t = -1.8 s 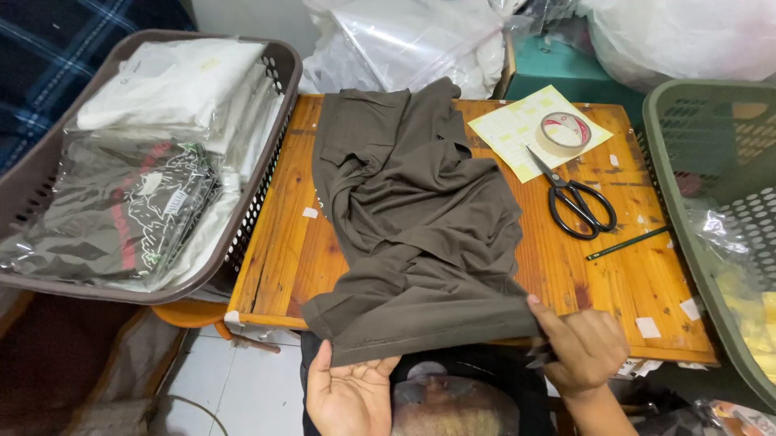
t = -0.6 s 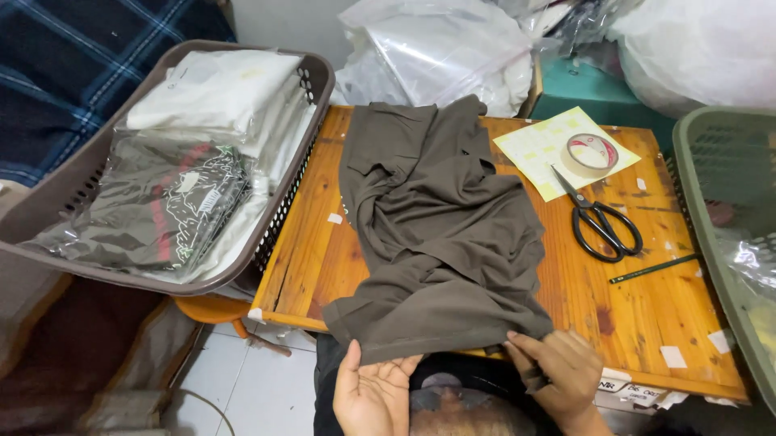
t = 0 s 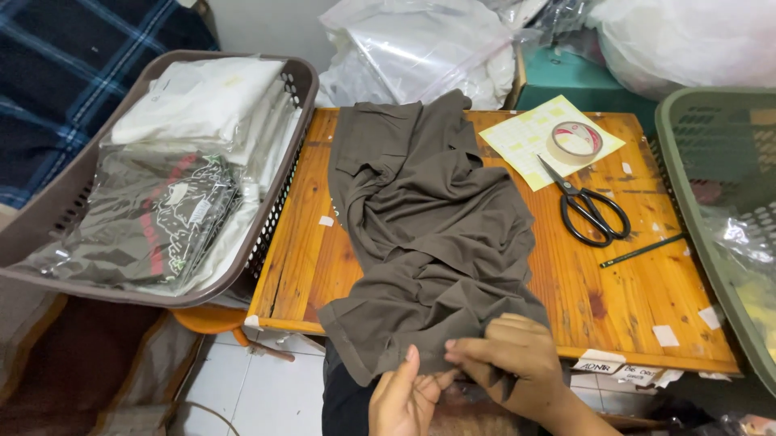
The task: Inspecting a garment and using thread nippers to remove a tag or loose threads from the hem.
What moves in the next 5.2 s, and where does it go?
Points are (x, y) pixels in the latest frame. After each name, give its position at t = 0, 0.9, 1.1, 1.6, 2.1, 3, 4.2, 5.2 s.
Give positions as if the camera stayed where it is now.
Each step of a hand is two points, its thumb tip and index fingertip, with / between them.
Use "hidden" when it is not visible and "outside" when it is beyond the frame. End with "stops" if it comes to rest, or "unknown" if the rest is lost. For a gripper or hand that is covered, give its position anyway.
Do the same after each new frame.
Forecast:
olive-brown T-shirt: (430, 240) (436, 234) (433, 233) (432, 235) (433, 239) (434, 244) (440, 252) (442, 251)
small dark thread nippers: (501, 384) (544, 343) (534, 337) (539, 349) (525, 358) (542, 352) (500, 385) (500, 383)
left hand: (410, 347)/(434, 333) (455, 334)/(458, 317) (456, 341)/(475, 339) (433, 336)/(459, 318) (442, 353)/(450, 325) (476, 371)/(470, 330) (492, 390)/(469, 352) (493, 389)/(468, 348)
right hand: (450, 354)/(450, 349) (513, 319)/(510, 323) (503, 317)/(499, 320) (507, 330)/(499, 305) (494, 339)/(489, 346) (510, 328)/(504, 348) (521, 361)/(538, 392) (522, 357)/(540, 393)

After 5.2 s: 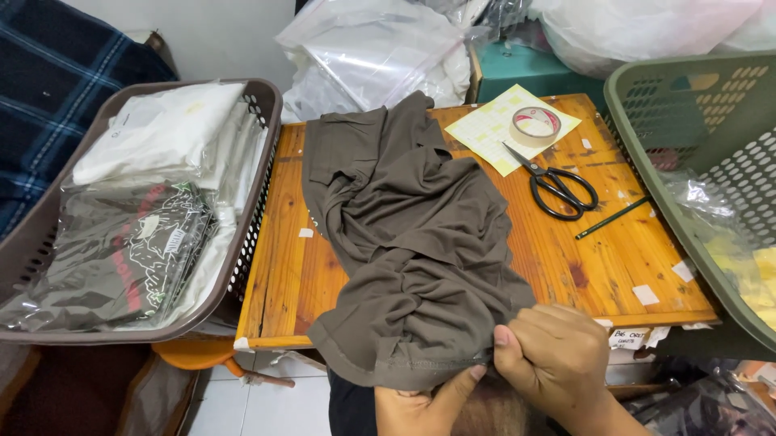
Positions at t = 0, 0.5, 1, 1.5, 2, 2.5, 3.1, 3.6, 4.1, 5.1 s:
left hand: (482, 365)/(453, 329) (481, 360)/(462, 329) (482, 361)/(460, 329) (481, 360)/(461, 335) (483, 357)/(466, 328) (481, 358)/(468, 333) (482, 356)/(470, 335) (479, 355)/(462, 333) (482, 356)/(467, 335) (476, 361)/(466, 345)

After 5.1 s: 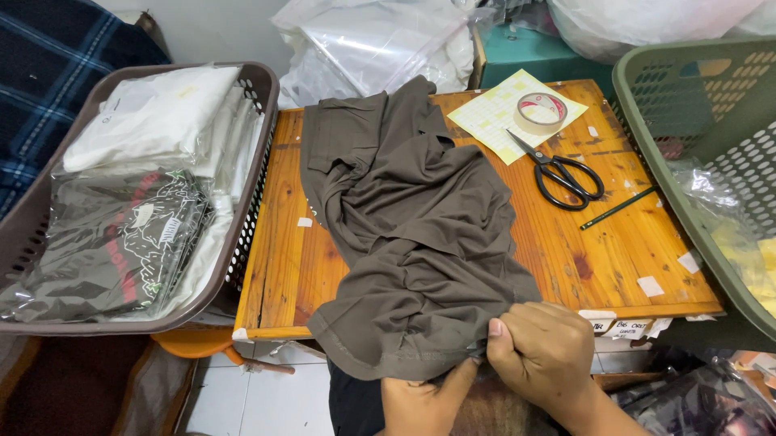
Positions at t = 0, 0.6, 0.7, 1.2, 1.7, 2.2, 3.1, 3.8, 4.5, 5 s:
left hand: (479, 356)/(469, 339) (478, 355)/(457, 331) (477, 355)/(464, 334) (477, 355)/(464, 340) (482, 350)/(472, 335) (466, 365)/(470, 328) (463, 367)/(455, 339) (462, 365)/(457, 332) (469, 362)/(476, 328) (462, 366)/(459, 342)

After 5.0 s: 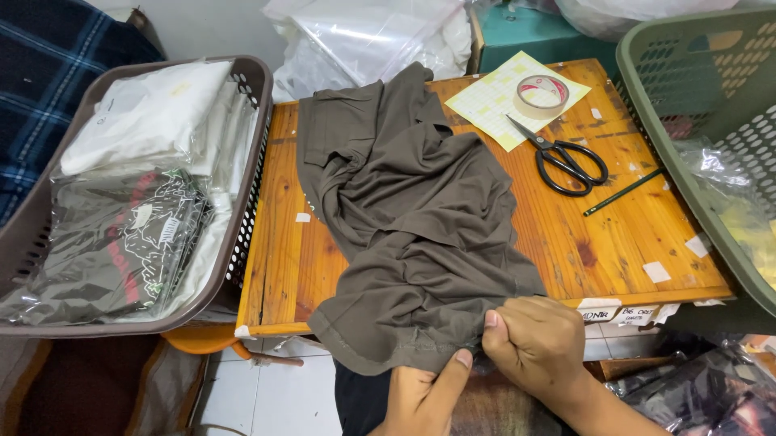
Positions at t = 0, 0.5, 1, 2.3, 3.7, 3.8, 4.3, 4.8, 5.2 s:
olive-brown T-shirt: (417, 219) (418, 219) (418, 220) (418, 220) (410, 232) (409, 232) (416, 222) stops
small dark thread nippers: (478, 343) (476, 343) (477, 344) (481, 349) (516, 373) (514, 368) (514, 406) (513, 342) (561, 338)
left hand: (461, 359)/(457, 335) (466, 353)/(479, 323) (470, 353)/(485, 322) (475, 356)/(491, 331) (444, 359)/(459, 323) (442, 360)/(440, 320) (456, 343)/(450, 314) (426, 342)/(425, 312) (435, 357)/(432, 336)
right hand: (494, 311)/(521, 346) (492, 312)/(513, 344) (492, 313)/(512, 345) (496, 315)/(515, 347) (466, 355)/(467, 352) (465, 354)/(467, 354) (458, 386)/(462, 395) (464, 332)/(462, 317) (528, 316)/(516, 308)

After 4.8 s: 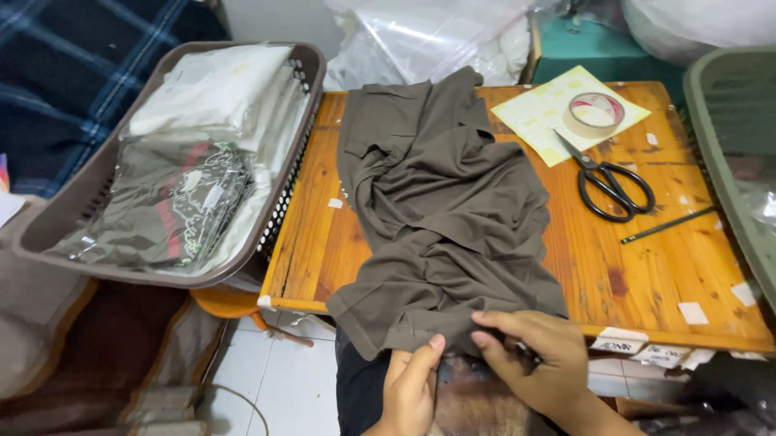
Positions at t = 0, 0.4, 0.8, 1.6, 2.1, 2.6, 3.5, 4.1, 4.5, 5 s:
olive-brown T-shirt: (444, 216) (446, 220) (445, 216) (427, 221) (439, 217) stops
small dark thread nippers: (524, 352) (574, 358) (527, 354) (513, 321) (493, 345) (482, 338) stops
left hand: (437, 340)/(440, 311) (442, 358)/(443, 337) (453, 352)/(447, 315) (417, 336)/(389, 383) (470, 349)/(472, 347) (476, 350)/(481, 349) (477, 348)/(477, 356) (476, 346)/(478, 347) (478, 349)/(477, 341) (477, 348)/(476, 336)
right hand: (475, 335)/(476, 319) (543, 329)/(532, 320) (479, 332)/(479, 328) (534, 345)/(500, 299) (508, 318)/(533, 351) (501, 313)/(524, 346) stops

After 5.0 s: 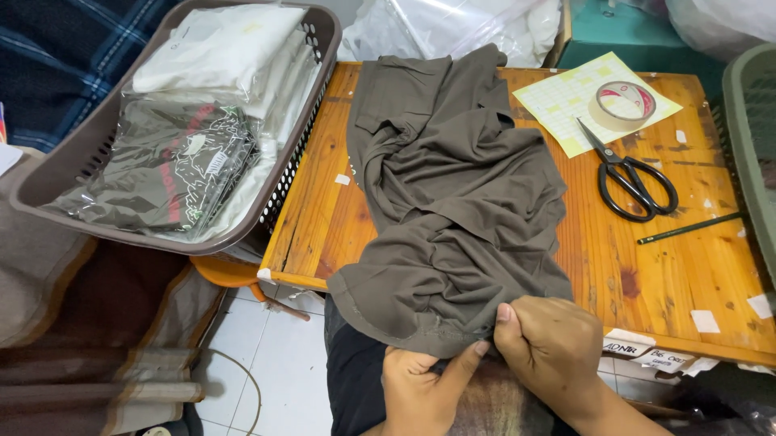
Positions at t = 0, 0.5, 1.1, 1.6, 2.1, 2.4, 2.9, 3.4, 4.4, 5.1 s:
small dark thread nippers: (489, 332) (488, 336) (485, 338) (488, 334) (525, 332) (513, 360) (526, 371) (543, 334) (715, 336) (537, 366)
left hand: (486, 342)/(485, 329) (482, 342)/(478, 347) (483, 343)/(454, 387) (483, 345)/(475, 356) (453, 327)/(422, 368) (455, 338)/(420, 376) (434, 319)/(462, 317) (454, 327)/(479, 318) (442, 314)/(475, 317) (460, 328)/(471, 318)
right hand: (509, 305)/(529, 343) (509, 309)/(528, 345) (505, 312)/(522, 347) (510, 307)/(530, 346) (507, 368)/(500, 298) (488, 334)/(489, 306) (525, 328)/(500, 308) (492, 320)/(490, 315) (720, 350)/(696, 338) (516, 344)/(499, 318)

